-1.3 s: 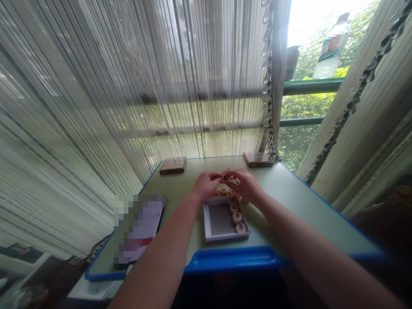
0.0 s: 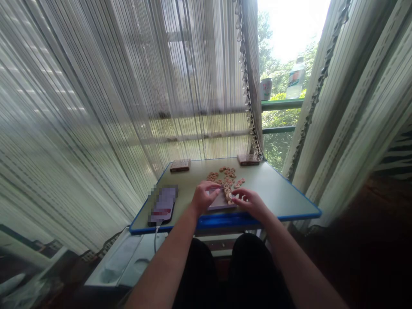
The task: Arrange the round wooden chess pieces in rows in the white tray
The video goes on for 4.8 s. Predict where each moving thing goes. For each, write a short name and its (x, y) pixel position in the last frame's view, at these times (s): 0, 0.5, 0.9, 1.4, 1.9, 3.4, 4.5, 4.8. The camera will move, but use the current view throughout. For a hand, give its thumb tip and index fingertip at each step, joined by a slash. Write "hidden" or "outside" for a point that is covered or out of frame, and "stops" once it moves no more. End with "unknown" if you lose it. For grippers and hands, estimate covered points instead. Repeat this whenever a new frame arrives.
round wooden chess piece: (221, 189) (229, 198) stops
left hand: (220, 189)/(221, 187) (229, 201)/(230, 197) (227, 200)/(229, 197) (225, 197)/(227, 195) (224, 198)/(227, 196) (225, 196)/(228, 195) (209, 176)/(209, 175) (211, 178)/(210, 175)
right hand: (233, 197)/(231, 193) (234, 201)/(232, 196) (235, 198)/(234, 195) (236, 195)/(235, 193) (235, 197)/(234, 193) (236, 196)/(235, 193) (237, 193)/(237, 192) (240, 192)/(239, 190)

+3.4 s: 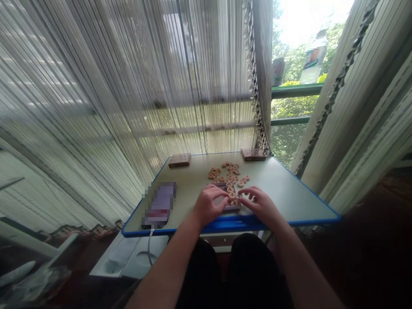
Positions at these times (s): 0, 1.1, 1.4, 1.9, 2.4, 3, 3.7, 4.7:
round wooden chess piece: hidden (209, 173) (209, 174) (234, 193) (235, 202) stops
left hand: (228, 199)/(230, 196) (210, 174)/(209, 172) (211, 176)/(211, 173) (234, 198)/(234, 195) (236, 208)/(236, 203) (235, 210)/(236, 205) (235, 210)/(235, 204) (225, 195)/(227, 193)
right hand: (240, 198)/(238, 194) (241, 193)/(241, 192) (244, 193)/(242, 190) (237, 204)/(235, 197) (237, 205)/(234, 200) (238, 207)/(237, 203) (236, 207)/(235, 204) (239, 202)/(235, 199)

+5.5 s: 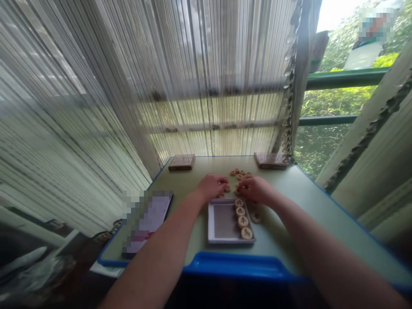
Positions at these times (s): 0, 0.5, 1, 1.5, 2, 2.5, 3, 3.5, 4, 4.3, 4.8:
round wooden chess piece: hidden hidden (232, 180) (234, 178) (233, 179) (233, 181) (224, 199) (232, 207) (231, 211) (232, 207) (232, 207)
left hand: (226, 186)/(229, 185) (230, 188)/(231, 185) (234, 182)/(233, 178) (233, 182)/(235, 176) (234, 182)/(233, 176) (235, 188)/(234, 179) (227, 207)/(227, 197) (230, 213)/(231, 204) (232, 217)/(231, 209) (233, 213)/(230, 207) (234, 212)/(230, 208)
right hand: (241, 190)/(237, 191) (238, 189)/(238, 189) (234, 182)/(235, 181) (234, 183)/(236, 179) (234, 183)/(235, 179) (234, 186)/(234, 182) (242, 197)/(246, 176) (248, 205)/(250, 188) (249, 209)/(250, 201) (250, 209)/(250, 203) (257, 215)/(249, 206)

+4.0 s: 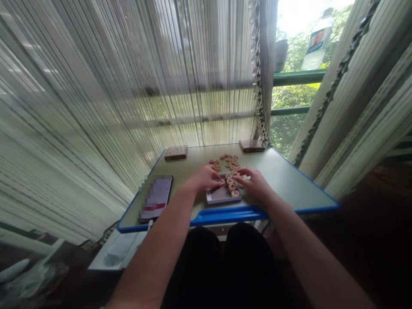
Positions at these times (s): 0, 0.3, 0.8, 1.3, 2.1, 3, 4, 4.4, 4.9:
left hand: (223, 185)/(222, 181) (224, 183)/(221, 180) (224, 182)/(221, 181) (224, 180)/(221, 178) (224, 181)/(222, 179) (219, 175)/(218, 174) (218, 170)/(218, 170) (211, 166)/(212, 166) (212, 167)/(213, 167)
right hand: (235, 177)/(236, 173) (236, 177)/(236, 175) (242, 182)/(236, 177) (241, 182)/(235, 177) (241, 184)/(235, 180) (237, 182)/(235, 178) (240, 176)/(238, 176) stops

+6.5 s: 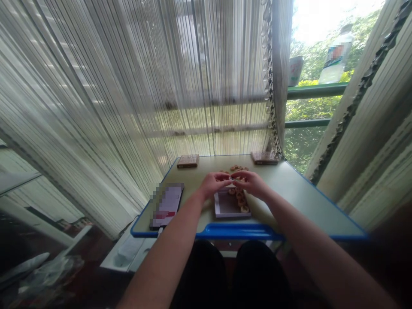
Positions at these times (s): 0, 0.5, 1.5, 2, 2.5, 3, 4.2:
round wooden chess piece: (230, 179) (231, 188) stops
round wooden chess piece: hidden hidden hidden hidden hidden (222, 177) (226, 167)
left hand: (232, 183)/(231, 177) (231, 189)/(230, 183) (234, 194)/(233, 185) (223, 179)/(223, 178) (224, 181)/(224, 180) (223, 180)/(222, 179) (226, 168)/(226, 165)
right hand: (232, 182)/(231, 178) (242, 180)/(235, 176) (242, 181)/(235, 178) (238, 182)/(230, 181) (227, 180)/(224, 180) (226, 180)/(224, 177) (227, 168)/(227, 168)

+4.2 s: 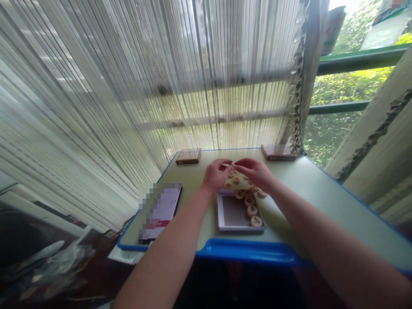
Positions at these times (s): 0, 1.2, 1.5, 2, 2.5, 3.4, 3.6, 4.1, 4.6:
round wooden chess piece: (232, 166) (229, 177) (228, 194) (232, 201) (235, 203) (240, 203) (238, 204) (241, 203) (242, 203)
left hand: (232, 167)/(232, 162) (231, 181)/(229, 172) (228, 201)/(226, 193) (231, 208)/(231, 198) (236, 210)/(231, 203) (240, 207)/(237, 204) (240, 209)/(237, 206) (240, 206)/(240, 204) (243, 208)/(241, 207)
right hand: (234, 167)/(233, 166) (232, 179)/(229, 174) (249, 187)/(243, 183) (259, 184)/(253, 187) (262, 187)/(258, 198) (256, 190)/(255, 192) (255, 190)/(254, 192) (259, 187)/(260, 199) (258, 187)/(258, 197)

